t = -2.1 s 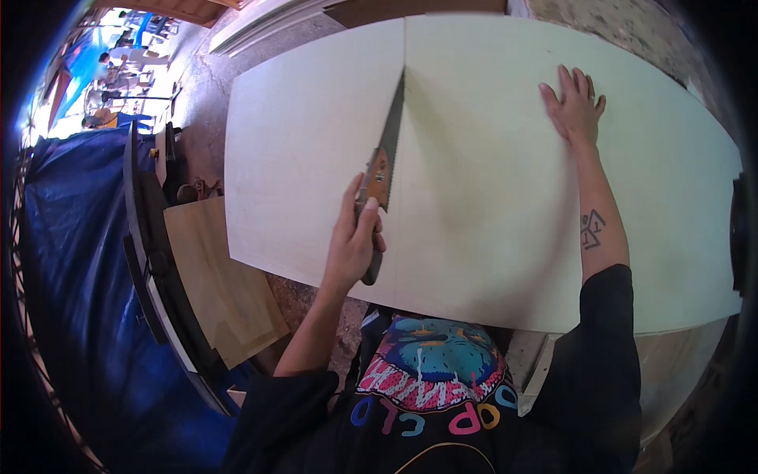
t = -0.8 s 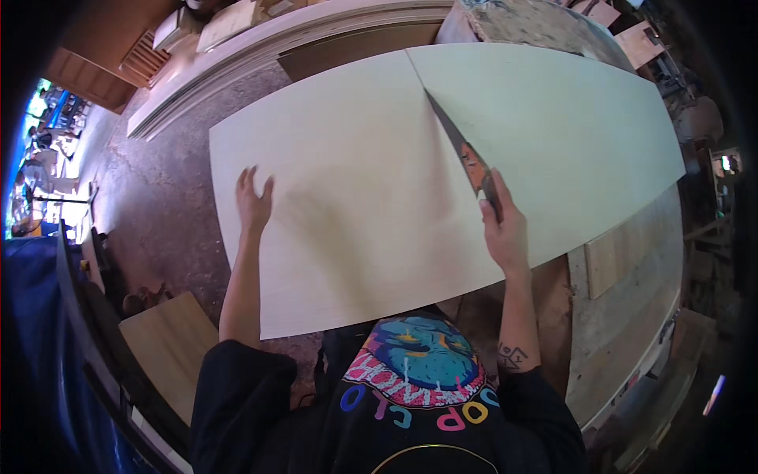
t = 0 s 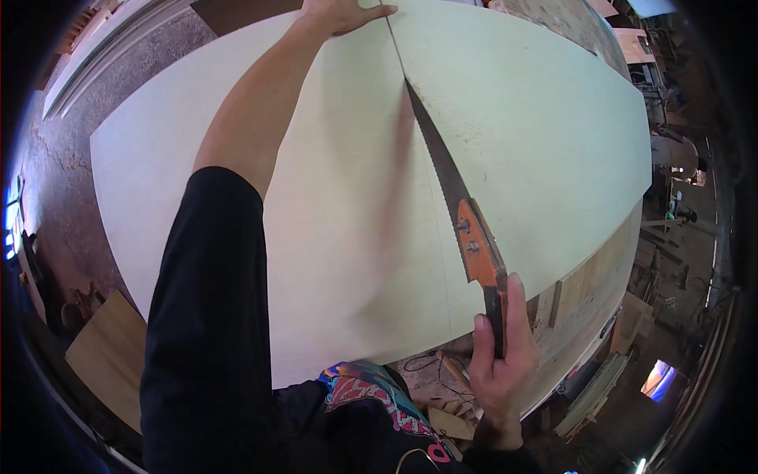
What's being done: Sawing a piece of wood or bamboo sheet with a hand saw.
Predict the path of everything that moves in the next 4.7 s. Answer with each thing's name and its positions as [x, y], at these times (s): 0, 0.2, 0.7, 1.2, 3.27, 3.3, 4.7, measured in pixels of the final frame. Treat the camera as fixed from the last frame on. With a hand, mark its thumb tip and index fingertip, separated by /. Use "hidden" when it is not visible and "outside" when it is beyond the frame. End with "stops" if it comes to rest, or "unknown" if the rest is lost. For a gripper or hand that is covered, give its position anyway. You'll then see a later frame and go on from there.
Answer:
hand saw with orange and black handle: [473, 235] [479, 208] [478, 249] [448, 151] [448, 128] [450, 123] [443, 158]
left hand: [397, 10]/[349, 7] [406, 5]/outside [399, 7]/[349, 6] [409, 6]/[360, 9] [409, 12]/[363, 10] [416, 14]/[370, 12] [374, 0]/[357, 13]
right hand: [480, 318]/[513, 275] [486, 288]/[516, 244] [476, 326]/[511, 287] [463, 216]/[486, 171] [463, 190]/[480, 173] [460, 159]/[476, 147] [450, 201]/[466, 186]

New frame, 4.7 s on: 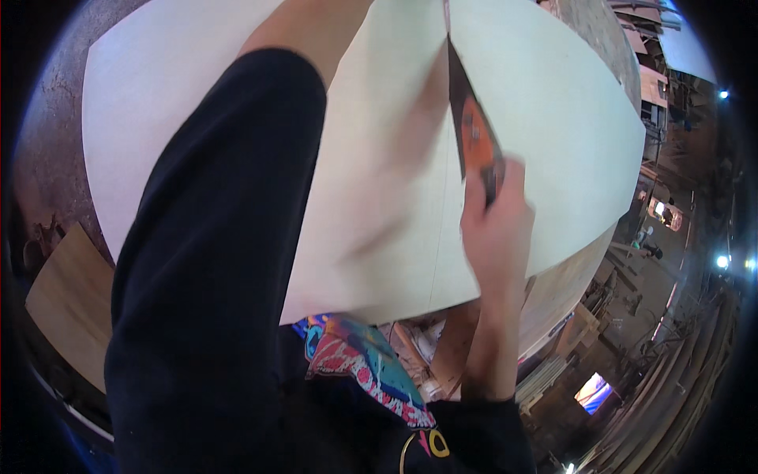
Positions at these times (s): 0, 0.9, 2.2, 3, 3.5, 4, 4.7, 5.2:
hand saw with orange and black handle: [475, 130] [477, 108] [476, 131] [465, 252] [466, 251] [458, 276] [467, 259] [473, 280]
left hand: outside outside outside outside outside outside [405, 51]/[402, 14] [459, 18]/outside
right hand: [473, 175]/[491, 164] [475, 150]/[490, 142] [471, 176]/[486, 161] [454, 296]/[480, 273] [455, 295]/[481, 273] [443, 316]/[467, 296] [452, 299]/[483, 267] [460, 329]/[489, 297]

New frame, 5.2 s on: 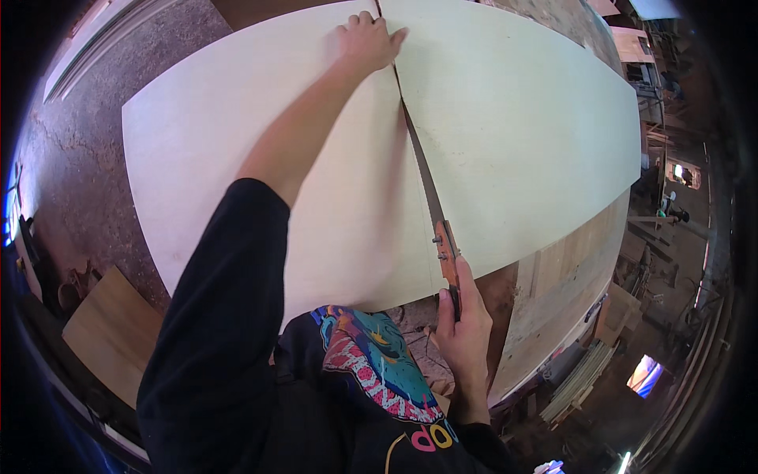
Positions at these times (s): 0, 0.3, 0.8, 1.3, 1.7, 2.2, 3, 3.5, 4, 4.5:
hand saw with orange and black handle: [445, 246] [444, 246] [444, 239] [428, 152] [420, 138] [415, 137] [440, 227] [427, 217] [401, 140] [411, 151]
left hand: [398, 37]/[378, 25] [393, 24]/[369, 36] [397, 28]/[377, 35] [406, 32]/[389, 37] [406, 19]/[390, 27] [401, 22]/[389, 27] [398, 25]/[383, 29] [399, 26]/[380, 31] [388, 25]/[377, 30] [398, 172]/[393, 166]
right hand: [445, 294]/[462, 258] [447, 295]/[462, 259] [451, 292]/[469, 243] [438, 194]/[449, 153] [433, 176]/[441, 132] [424, 179]/[432, 133] [444, 272]/[463, 230] [433, 262]/[448, 220] [407, 180]/[414, 137] [395, 190]/[417, 145]

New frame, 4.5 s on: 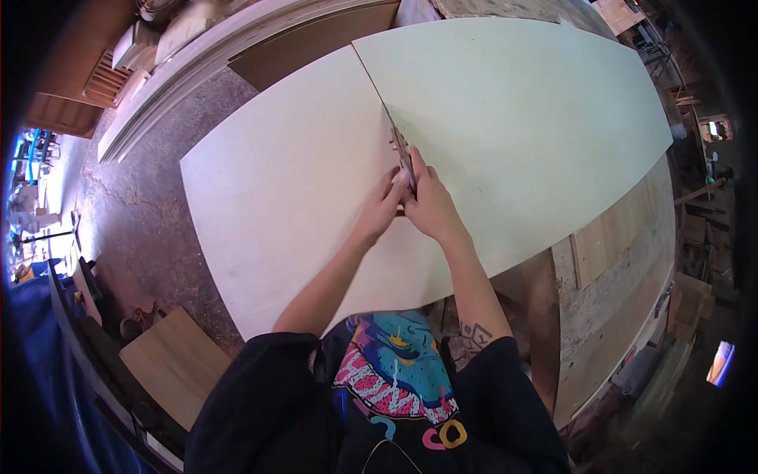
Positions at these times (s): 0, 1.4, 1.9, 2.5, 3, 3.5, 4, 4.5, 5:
hand saw with orange and black handle: [400, 148] [399, 125] [401, 132] stops
large pale plywood sheet: [468, 148] [468, 148] [468, 148] [468, 148] [468, 148] [468, 148] [460, 127] [487, 122] [515, 101]
left hand: [404, 174]/[406, 175] [372, 152]/[378, 166] [364, 219]/[356, 199] [251, 341]/[244, 338] [278, 190]/[272, 177] [353, 71]/[349, 65] [353, 42]/[342, 42] [394, 30]/[381, 35] [433, 23]/[416, 25]
right hand: [404, 190]/[415, 148] [485, 81]/[497, 63] [506, 82]/[509, 68] [465, 201]/[469, 187] [484, 262]/[489, 244] [427, 220]/[444, 182] [489, 275]/[512, 271] [485, 282]/[480, 283] [546, 218]/[547, 206]

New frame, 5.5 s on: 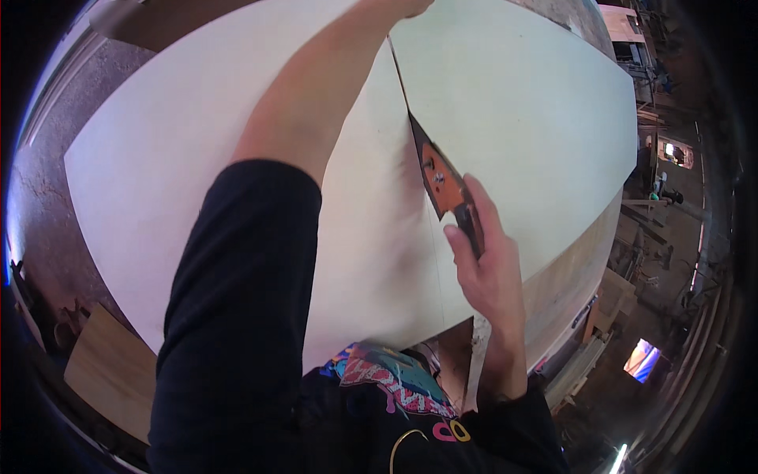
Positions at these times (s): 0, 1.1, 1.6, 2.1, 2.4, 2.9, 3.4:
hand saw with orange and black handle: [441, 178] [453, 219] [450, 199] [465, 280] [439, 198] [431, 165] [471, 305]
right hand: [455, 231]/[472, 179] [463, 284]/[481, 236] [457, 250]/[475, 217] [465, 330]/[482, 307] [445, 249]/[459, 228] [437, 216]/[451, 196] [468, 349]/[486, 321]

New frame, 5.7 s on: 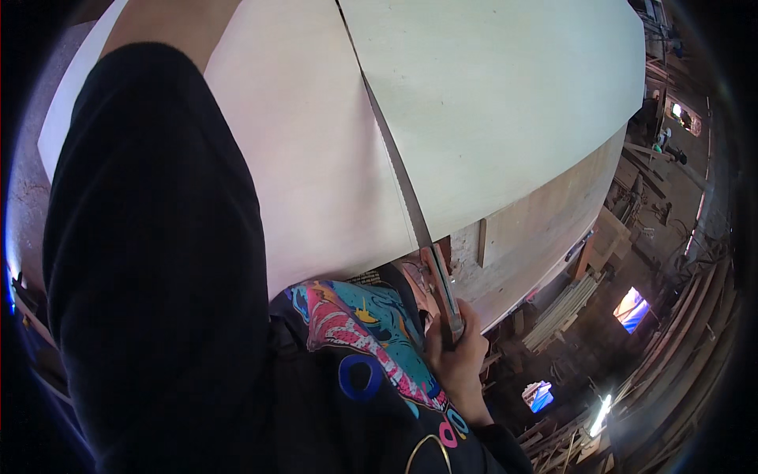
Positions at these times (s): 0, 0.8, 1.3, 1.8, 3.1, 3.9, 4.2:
hand saw with orange and black handle: [437, 275] [391, 116] [383, 101] [450, 264] [454, 259] [425, 134] [449, 256]
right hand: [435, 314]/[457, 290] [403, 195]/[421, 171] [379, 169]/[402, 110] [452, 311]/[479, 278] [452, 304]/[473, 273] [434, 226]/[453, 189] [448, 294]/[466, 262]

